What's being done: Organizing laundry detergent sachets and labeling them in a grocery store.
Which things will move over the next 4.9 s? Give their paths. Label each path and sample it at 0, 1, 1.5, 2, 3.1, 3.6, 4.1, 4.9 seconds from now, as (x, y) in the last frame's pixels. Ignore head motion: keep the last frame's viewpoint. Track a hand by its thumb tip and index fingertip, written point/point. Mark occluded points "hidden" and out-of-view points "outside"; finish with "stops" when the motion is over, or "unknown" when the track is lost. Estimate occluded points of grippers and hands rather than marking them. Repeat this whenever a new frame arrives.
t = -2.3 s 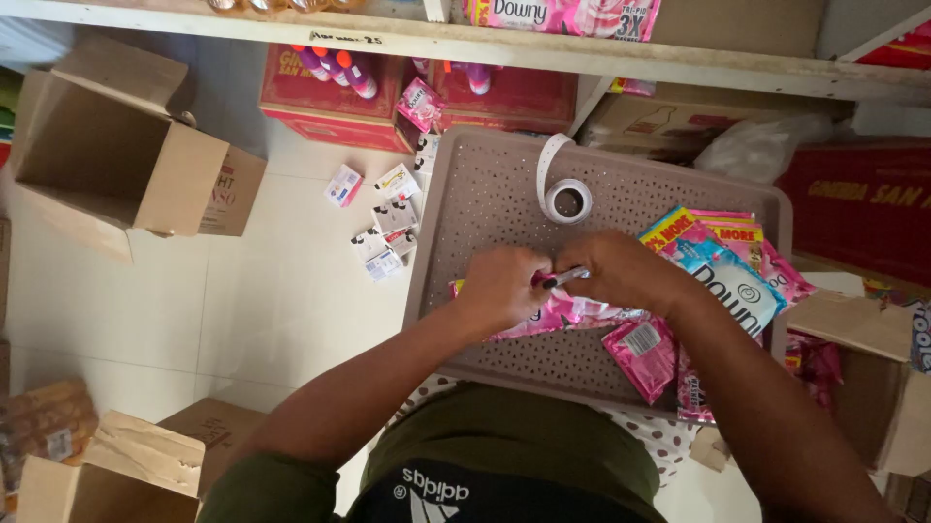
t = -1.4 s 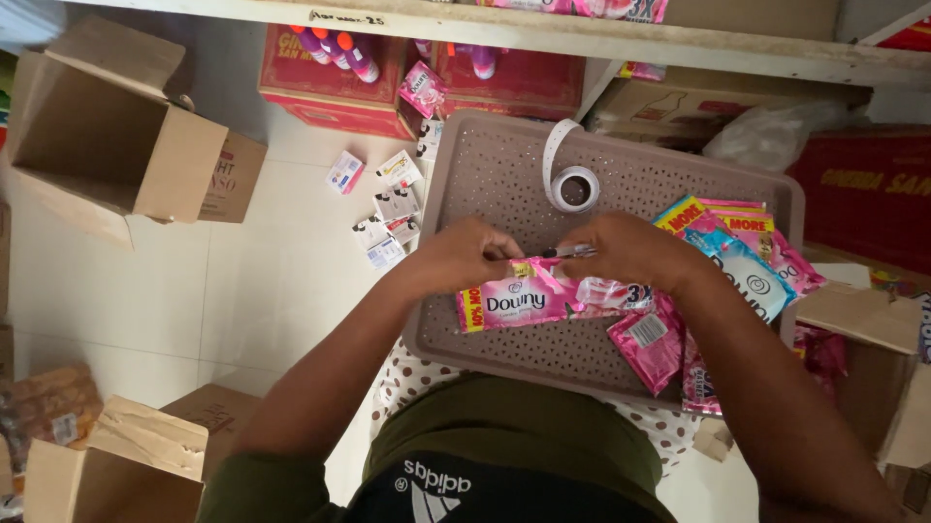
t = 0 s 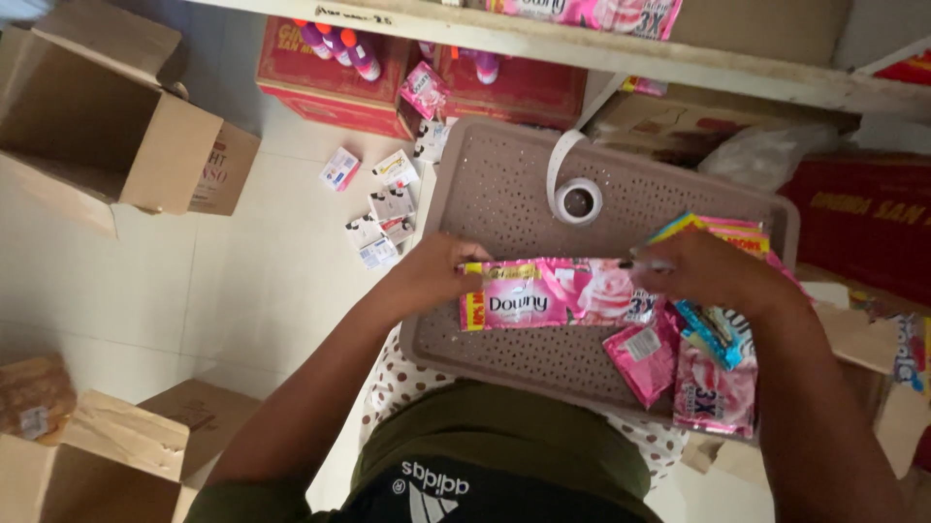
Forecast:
pink Downy sachet: (559, 293) outside outside outside outside outside stops
blue Downy sachet: (706, 298) (706, 298) (706, 298) (706, 298) (706, 298) (706, 298) (706, 298) (735, 304)
pen with black cap: (644, 266) outside outside outside outside (800, 132) (841, 364) (815, 346)
brown perforated plastic tray: (599, 273) (599, 273) (599, 273) (599, 273) (599, 273) (603, 265) (607, 275) (622, 273)
left hand: (478, 285)/(487, 269) outside outside (491, 35)/outside (493, 46)/outside (478, 133)/(466, 89) (472, 221)/(457, 174) (604, 296)/(613, 271)
right hand: (643, 284)/(649, 276) outside outside (643, 20)/(662, 15) (663, 1)/(671, 6) (778, 138)/(766, 138) (820, 348)/(829, 341) (766, 335)/(795, 326)

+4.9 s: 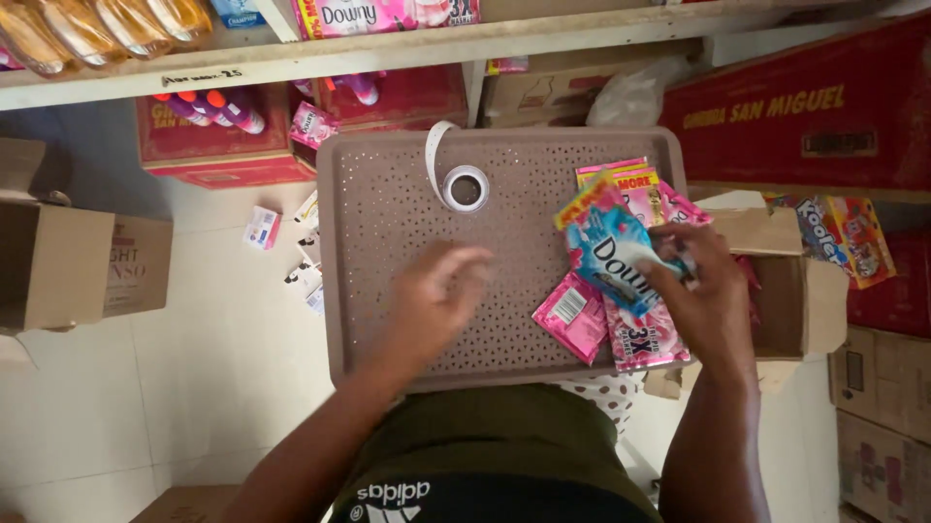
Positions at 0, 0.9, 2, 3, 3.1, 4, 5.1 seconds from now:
pink Downy sachet: (636, 291) (622, 256) (670, 324) (486, 279) (479, 278) (453, 296) (439, 297)
blue Downy sachet: (617, 247) (559, 228) (610, 226) (577, 235) stops
pen with black cap: (681, 264) (623, 266) (743, 347) (567, 280) (560, 286) (528, 261) (462, 144)
left hand: (483, 280)/(485, 254) (546, 239)/(545, 222) (598, 273)/(572, 237) (417, 263)/(426, 262) (425, 265)/(428, 254) (363, 315)/(356, 296) (435, 194)/(437, 178)
right hand: (640, 267)/(660, 251) (588, 294)/(661, 234) (708, 345)/(702, 325) (554, 299)/(544, 287) (537, 312)/(522, 295) (524, 274)/(534, 256) (437, 172)/(438, 171)

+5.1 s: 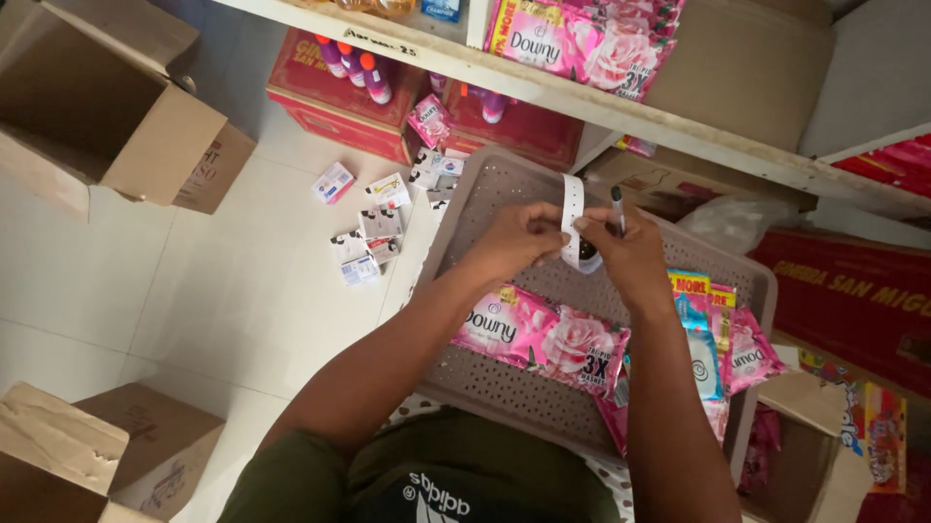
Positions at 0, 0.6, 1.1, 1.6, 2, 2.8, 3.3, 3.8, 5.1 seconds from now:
pen with black cap: (618, 211) (580, 286) (577, 292) (617, 306) (655, 345) (635, 327) (606, 320) (600, 316) (565, 315)
left hand: (567, 241)/(573, 227) (571, 233)/(565, 230) (572, 234)/(567, 229) (564, 230)/(565, 221) (533, 302)/(527, 282) (531, 330)/(528, 303) (539, 315)/(551, 314) (551, 339)/(559, 310) (550, 323)/(564, 280)
right hand: (582, 224)/(580, 222) (582, 260)/(584, 238) (586, 258)/(584, 248) (602, 291)/(602, 279) (606, 336)/(608, 332) (591, 337)/(588, 333) (567, 338)/(564, 336) (563, 335)/(559, 334) (563, 336)/(559, 320)

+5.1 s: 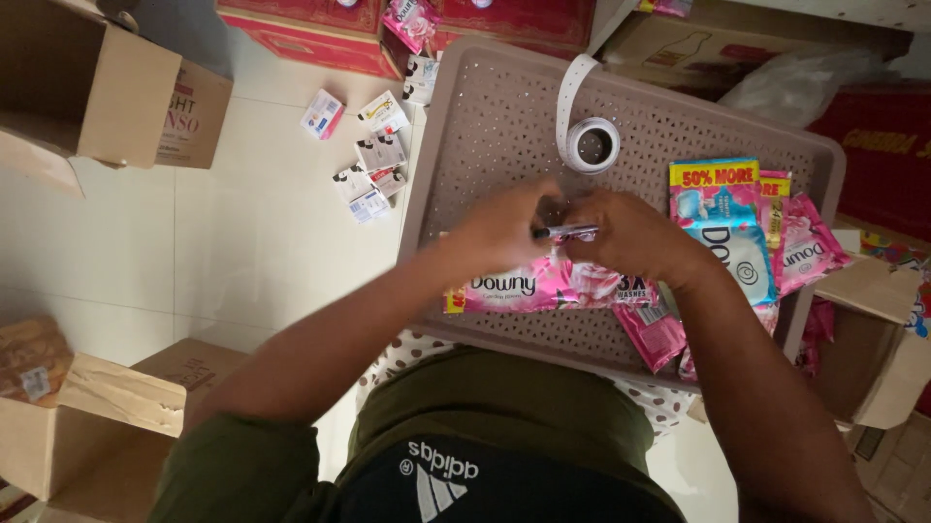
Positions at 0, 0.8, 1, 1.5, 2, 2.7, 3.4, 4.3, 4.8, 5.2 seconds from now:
pink Downy sachet: (550, 276) (552, 268) (553, 260) (558, 262) (553, 261) (558, 258) stops
pen with black cap: (566, 232) (561, 226) hidden hidden hidden (640, 294) (649, 288) stops
white label roll: (592, 145) (592, 145) (614, 112) (620, 156) (615, 153) (607, 155) stops
left hand: (551, 244)/(562, 191) (551, 257)/(543, 233) (549, 249)/(542, 231) (542, 246)/(529, 241) (542, 241)/(536, 236) (545, 240)/(546, 234) stops
right hand: (566, 256)/(560, 238) (573, 248)/(568, 235) (596, 217)/(595, 178) (702, 140)/(727, 126) (607, 191)/(641, 122) (595, 238)/(598, 245) (590, 232)/(600, 250) (586, 232)/(596, 249) (587, 233)/(595, 249) (594, 233)/(601, 251)

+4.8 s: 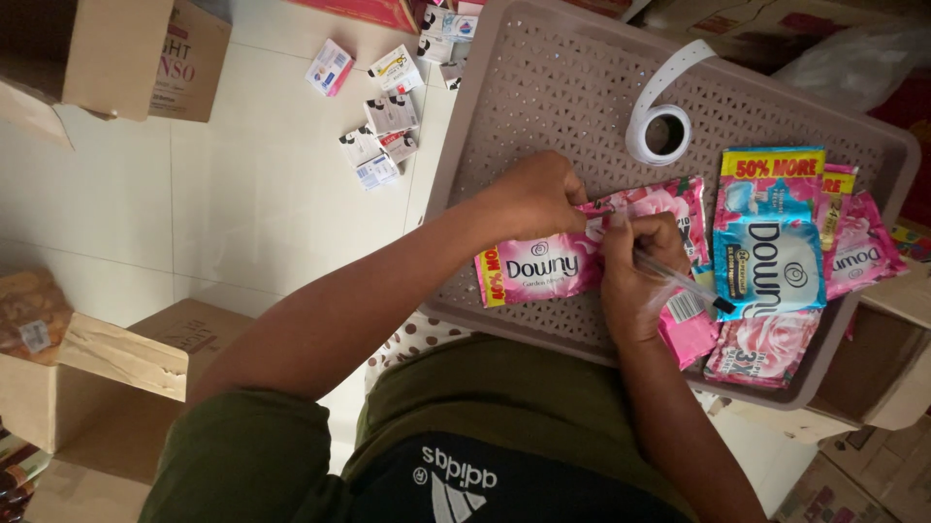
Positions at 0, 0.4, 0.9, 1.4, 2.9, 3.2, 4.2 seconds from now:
pink Downy sachet: (589, 244) (588, 245) (591, 243) (590, 244) (579, 256) (575, 258) (799, 77)
pen with black cap: (681, 282) (681, 286) (683, 284) (680, 283) (603, 201) (586, 202) (908, 74)
left hand: (576, 226)/(574, 218) (576, 229)/(575, 216) (578, 226)/(577, 218) (574, 229)/(573, 221) (570, 226)/(559, 213) (576, 231)/(568, 213) (720, 74)/(743, 42)
right hand: (618, 217)/(625, 236) (626, 218)/(632, 238) (624, 214)/(630, 235) (620, 216)/(624, 236) (612, 224)/(595, 182) (599, 223)/(594, 212) (887, 114)/(904, 64)

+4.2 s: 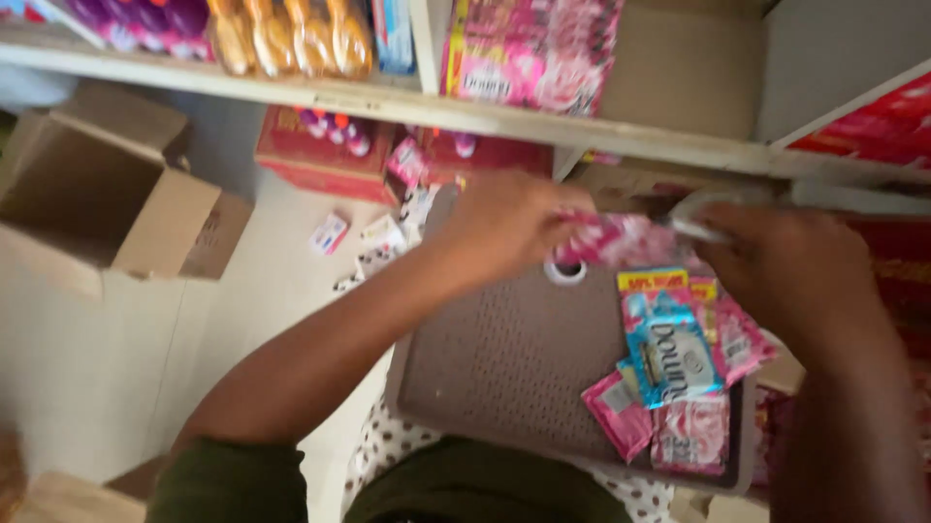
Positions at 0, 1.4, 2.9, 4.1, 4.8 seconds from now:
pink Downy sachet: (611, 238) (519, 73) (522, 92) stops
pink Downy sachet: (694, 389) (694, 389) (694, 389) (699, 402) (611, 399)
blue Downy sachet: (668, 338) (668, 338) (671, 350) (841, 504) (775, 416)
pen with black cap: (698, 230) (583, 65) (720, 381) outside (854, 441)
left hand: (577, 235)/(587, 217) (480, 42)/(487, 35) (431, 295)/(412, 255) (685, 396)/(732, 316) (595, 392)/(601, 367)
right hand: (694, 253)/(697, 224) (577, 82)/(586, 56) (686, 383)/(725, 369) outside (808, 425)/(821, 414)

